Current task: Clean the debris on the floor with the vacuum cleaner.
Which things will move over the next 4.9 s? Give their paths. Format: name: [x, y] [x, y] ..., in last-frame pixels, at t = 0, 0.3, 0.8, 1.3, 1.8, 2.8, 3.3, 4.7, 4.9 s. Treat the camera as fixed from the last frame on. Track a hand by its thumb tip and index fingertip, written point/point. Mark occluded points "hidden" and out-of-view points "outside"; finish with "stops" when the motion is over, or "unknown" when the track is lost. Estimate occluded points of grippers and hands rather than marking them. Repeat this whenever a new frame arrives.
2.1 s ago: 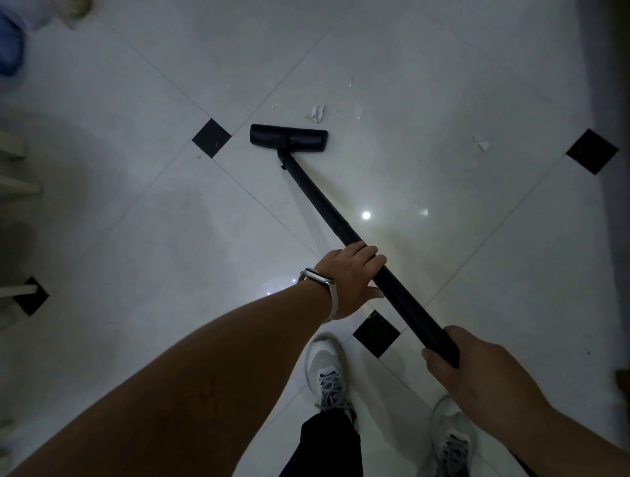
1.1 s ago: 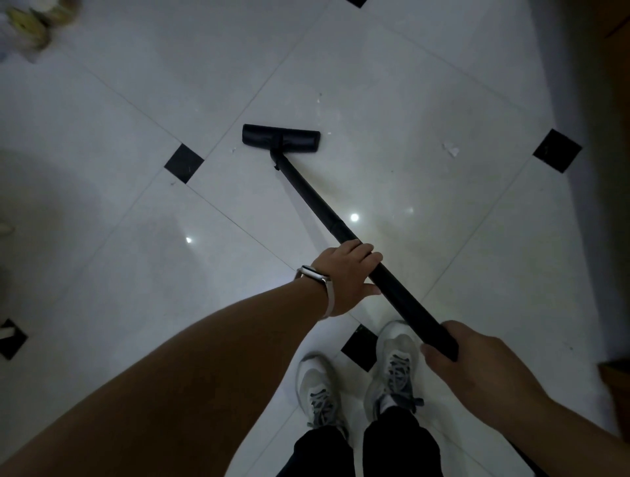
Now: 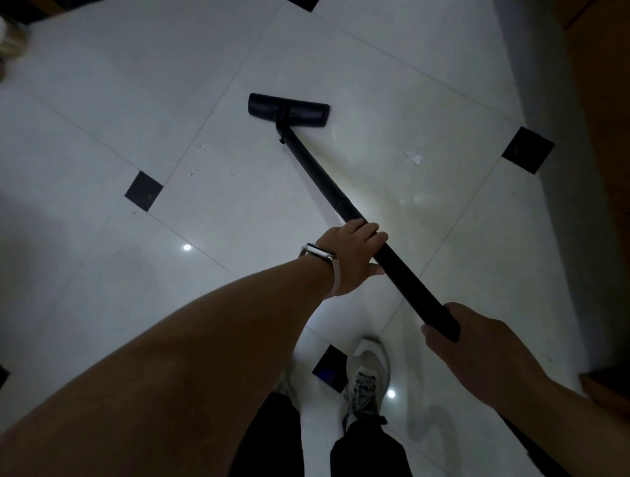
black vacuum wand with floor nozzle: [345, 209] [306, 211] [249, 222] [216, 243] [242, 257] [439, 263] [452, 326] outside outside
left hand: [382, 267]/[382, 233] [350, 261]/[349, 230] [301, 266]/[299, 235] [275, 290]/[271, 253] [299, 311]/[293, 271] [456, 347]/[465, 302] [448, 416]/[463, 373] outside outside
right hand: [425, 325]/[441, 338] [389, 319]/[402, 325] [337, 315]/[349, 322] [308, 331]/[325, 337] [331, 357]/[347, 366] [498, 435]/[510, 453] outside outside outside

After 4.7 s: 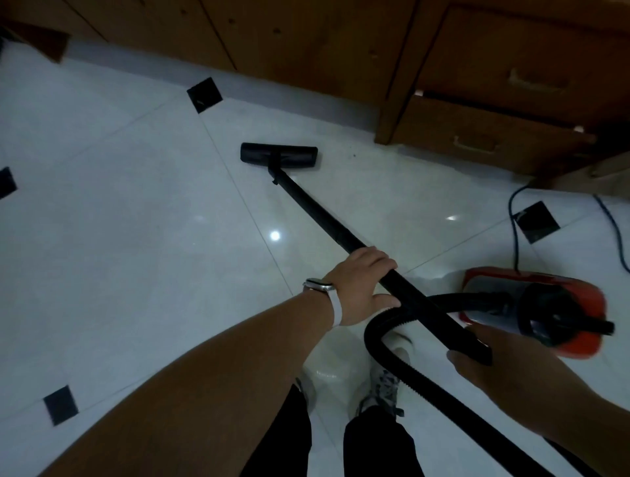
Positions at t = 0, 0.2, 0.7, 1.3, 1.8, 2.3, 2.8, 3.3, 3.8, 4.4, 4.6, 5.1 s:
black vacuum wand with floor nozzle: [351, 245] [396, 251] [429, 247] [400, 226] [444, 251] [463, 264] [383, 233] [310, 206] [242, 170] [218, 229] [231, 245] [267, 287]
left hand: [398, 300]/[392, 262] [436, 310]/[431, 270] [466, 306]/[459, 269] [436, 279]/[429, 245] [476, 309]/[470, 271] [492, 325]/[488, 287] [418, 289]/[415, 255] [350, 255]/[348, 223] [285, 213]/[285, 184] [276, 253]/[268, 233] [289, 269]/[280, 248] [331, 305]/[316, 282]
right hand: [449, 354]/[471, 370] [493, 374]/[518, 396] [525, 368]/[545, 386] [491, 327]/[510, 342] [550, 373]/[566, 396] [560, 399]/[577, 422] [469, 344]/[484, 357] [386, 291]/[401, 306] [303, 237]/[319, 243] [309, 269]/[325, 269] [330, 287]/[346, 288] [382, 327]/[405, 326]

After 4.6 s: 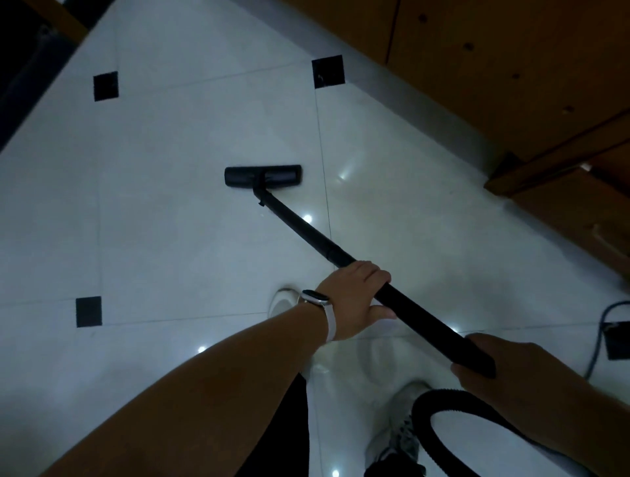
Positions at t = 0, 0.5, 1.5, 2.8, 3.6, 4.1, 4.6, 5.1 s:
black vacuum wand with floor nozzle: [343, 259] [368, 321] [214, 256] [38, 283] [22, 247] [58, 181] [85, 175] [79, 219]
left hand: [394, 309]/[384, 278] [426, 367]/[410, 331] [274, 294]/[272, 259] [105, 288]/[101, 264] [88, 245]/[79, 228] [122, 190]/[115, 173] [142, 194]/[142, 171] [147, 257]/[155, 223]
right hand: [453, 362]/[469, 371] [505, 437]/[529, 446] [288, 328]/[304, 333] [91, 296]/[104, 294] [76, 238]/[85, 230] [107, 180]/[124, 176] [133, 199]/[153, 196] [133, 282]/[137, 278]

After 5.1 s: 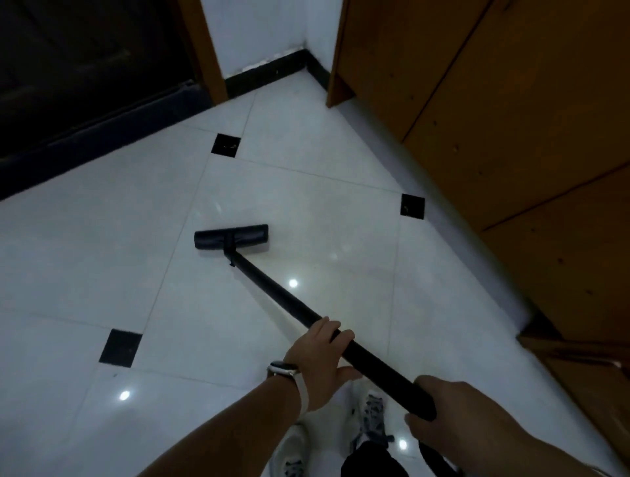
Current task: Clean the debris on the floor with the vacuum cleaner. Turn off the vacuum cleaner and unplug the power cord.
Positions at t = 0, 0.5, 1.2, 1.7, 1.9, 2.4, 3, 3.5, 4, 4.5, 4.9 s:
black vacuum wand with floor nozzle: [308, 318] [414, 395] outside outside outside outside outside outside outside outside outside
left hand: [361, 369]/[350, 332] outside/[445, 441] outside outside outside outside outside outside outside outside outside
right hand: [404, 411]/[424, 414] outside outside outside outside outside outside outside outside outside outside

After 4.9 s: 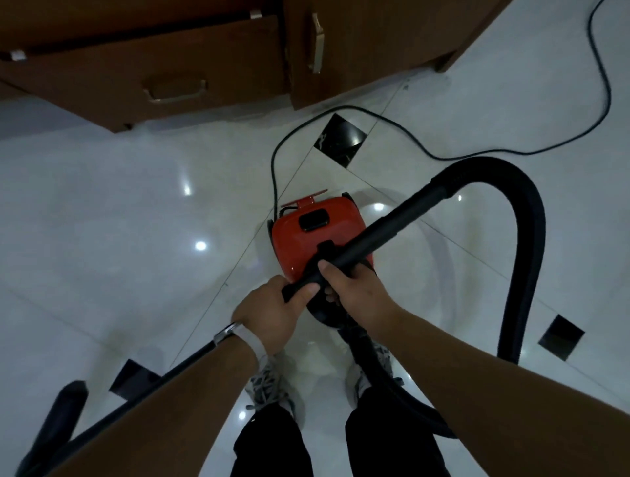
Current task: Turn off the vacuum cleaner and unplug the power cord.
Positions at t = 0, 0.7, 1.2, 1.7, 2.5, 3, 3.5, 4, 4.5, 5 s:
black vacuum wand with floor nozzle: [293, 290] [433, 319] outside outside hidden hidden outside outside outside outside
red canister vacuum cleaner body: [323, 251] [377, 263] [516, 288] outside outside outside outside outside outside outside
left hand: [313, 282]/[295, 297] [439, 317]/[397, 315] outside outside outside outside outside outside outside outside
right hand: [321, 261]/[321, 271] [425, 280]/[428, 305] outside outside unknown

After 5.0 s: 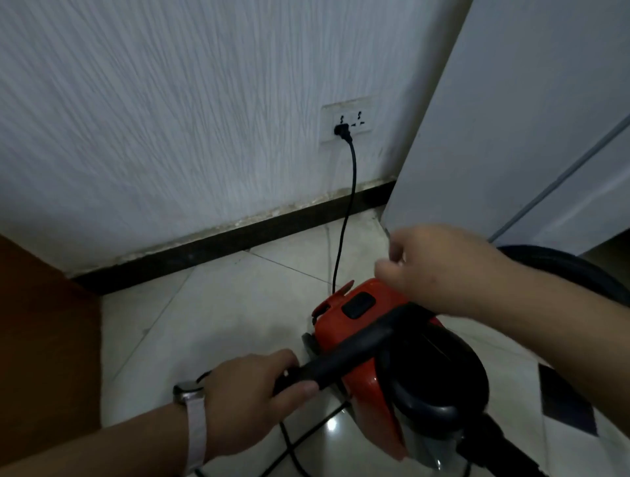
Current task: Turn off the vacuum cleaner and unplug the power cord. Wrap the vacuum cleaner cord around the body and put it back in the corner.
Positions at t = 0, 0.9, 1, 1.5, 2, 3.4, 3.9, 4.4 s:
black vacuum wand with floor nozzle: [320, 372] [311, 381] [310, 381] [311, 393] stops
red canister vacuum cleaner body: [396, 367] [396, 367] [396, 367] [396, 367] [396, 367] [388, 358] [423, 366] [440, 387]
black power cord with plug: [345, 231] [355, 227] [359, 238] [276, 281] [268, 316] hidden hidden [239, 354]
left hand: [312, 389]/[295, 372] [306, 399]/[297, 383] [306, 397]/[296, 385] [295, 355]/[286, 360] [266, 323]/[251, 327] unknown
right hand: [373, 261]/[395, 269] [350, 152]/[346, 175] [338, 175]/[340, 199] [274, 284]/[290, 290] [264, 319]/[278, 319] [407, 346]/[417, 355] [457, 343]/[461, 349] [481, 355]/[487, 366]

